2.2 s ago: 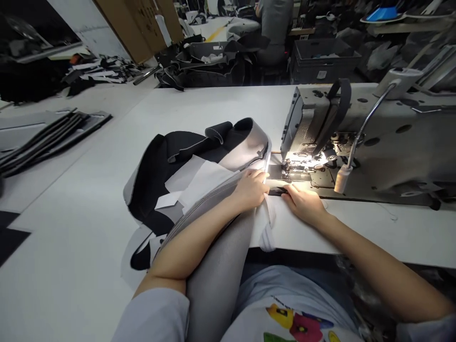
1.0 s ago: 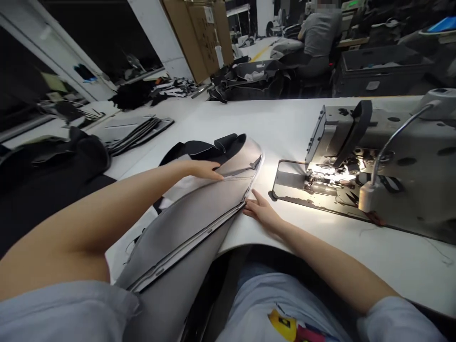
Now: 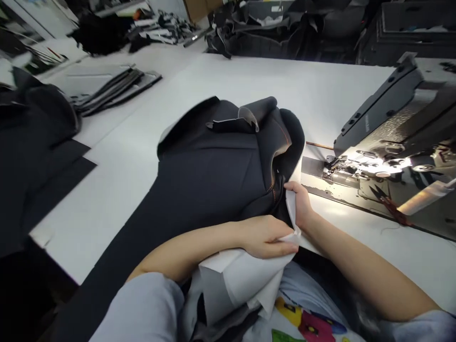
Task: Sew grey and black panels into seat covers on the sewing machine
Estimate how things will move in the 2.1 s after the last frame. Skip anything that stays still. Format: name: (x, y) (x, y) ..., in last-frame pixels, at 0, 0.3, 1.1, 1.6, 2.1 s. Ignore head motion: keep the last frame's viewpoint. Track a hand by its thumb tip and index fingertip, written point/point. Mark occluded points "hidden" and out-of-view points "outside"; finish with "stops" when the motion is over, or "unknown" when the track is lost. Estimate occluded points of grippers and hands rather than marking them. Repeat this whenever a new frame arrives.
black seat cover with grey backing and white flaps: (210, 185) (213, 175) (212, 172) (213, 170) (217, 177)
left hand: (295, 246)/(279, 243) (270, 209)/(268, 168) (265, 209)/(263, 168) (268, 193)/(266, 161) (159, 202)/(138, 194)

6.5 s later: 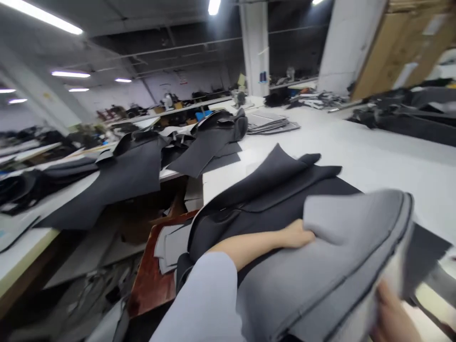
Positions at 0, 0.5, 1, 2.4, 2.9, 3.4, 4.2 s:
black seat cover with curved grey panels: (303, 242) (302, 233) (321, 230) (351, 275) (349, 275) (348, 278) (354, 278)
left hand: (305, 236)/(312, 239) (393, 254)/(415, 251) (444, 265)/(453, 260) outside outside outside outside
right hand: (357, 266)/(344, 259) (351, 291)/(335, 281) (373, 323)/(347, 313) outside outside outside outside

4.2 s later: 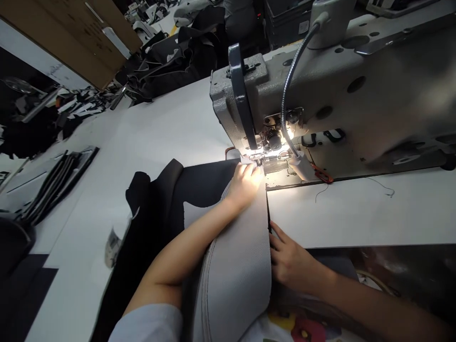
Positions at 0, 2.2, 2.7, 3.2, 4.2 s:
black seat cover with curved grey panels: (199, 237) (245, 187) (204, 204) (204, 235) (203, 254)
long white strip with black edge: hidden hidden hidden (364, 269) (304, 216)
left hand: (257, 179)/(260, 176) (248, 180)/(252, 179) (248, 177)/(258, 168) (252, 180)/(259, 169) (252, 190)/(258, 210)

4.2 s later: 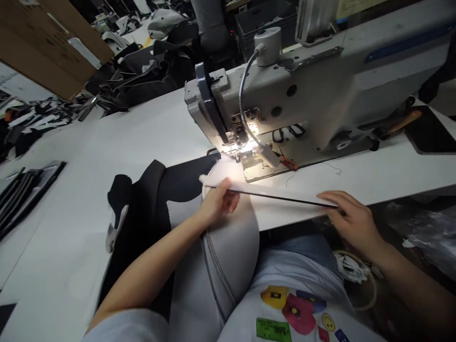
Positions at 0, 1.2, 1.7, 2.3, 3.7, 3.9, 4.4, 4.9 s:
black seat cover with curved grey panels: (189, 237) (182, 224) (176, 224) (184, 223) (189, 225) (190, 221) stops
long white strip with black edge: (274, 195) (277, 236) (263, 205) (251, 226) (253, 225) (253, 221) hidden hidden
left hand: (229, 178)/(238, 197) (255, 281)/(238, 271) (214, 270)/(206, 270) (232, 189)/(240, 186) (234, 175)/(238, 166) (235, 169)/(237, 165) (237, 178)/(240, 170) (235, 176)/(240, 169)
right hand: (324, 206)/(318, 202) (270, 216)/(255, 214) (276, 207)/(257, 199) (241, 220)/(236, 190) (246, 210)/(246, 197) (247, 219)/(248, 218) (251, 230)/(239, 225) (252, 233)/(250, 234)

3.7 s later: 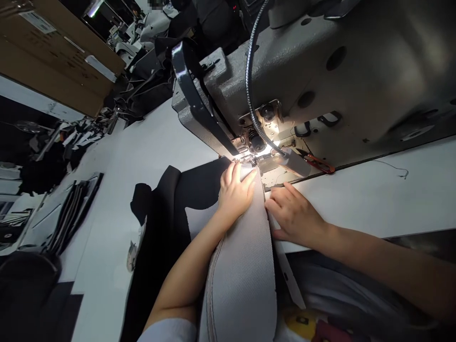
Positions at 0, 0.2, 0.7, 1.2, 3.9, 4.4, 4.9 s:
black seat cover with curved grey panels: (207, 242) (207, 239) (204, 238) (207, 241) (206, 232) (204, 223) (208, 218)
left hand: (251, 183)/(254, 171) (251, 176)/(253, 170) (255, 186)/(257, 176) (253, 184)/(257, 175) (251, 216)/(255, 186) (245, 203)/(251, 179) (248, 195)/(256, 174)
right hand: (268, 226)/(267, 211) (271, 239)/(272, 239) (277, 256)/(262, 248) (279, 264)/(276, 263) unknown

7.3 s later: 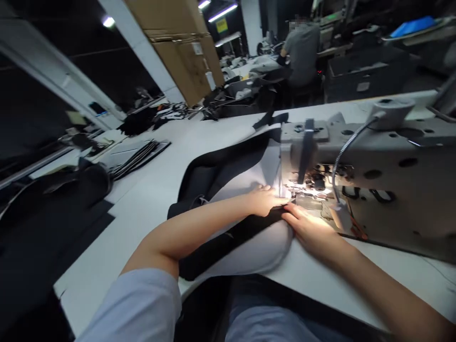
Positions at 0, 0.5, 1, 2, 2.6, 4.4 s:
black seat cover with curved grey panels: (235, 199) (252, 191) (257, 182) (243, 195) (244, 191) (239, 196)
left hand: (276, 205)/(285, 199) (283, 207)/(283, 210) (278, 206)/(281, 207) (290, 200)/(290, 208) (277, 197)/(274, 205) unknown
right hand: (296, 221)/(285, 215) (263, 215)/(262, 201) (301, 211)/(291, 210) (294, 224)/(288, 219) (301, 239)/(298, 235) (279, 247)/(272, 230)

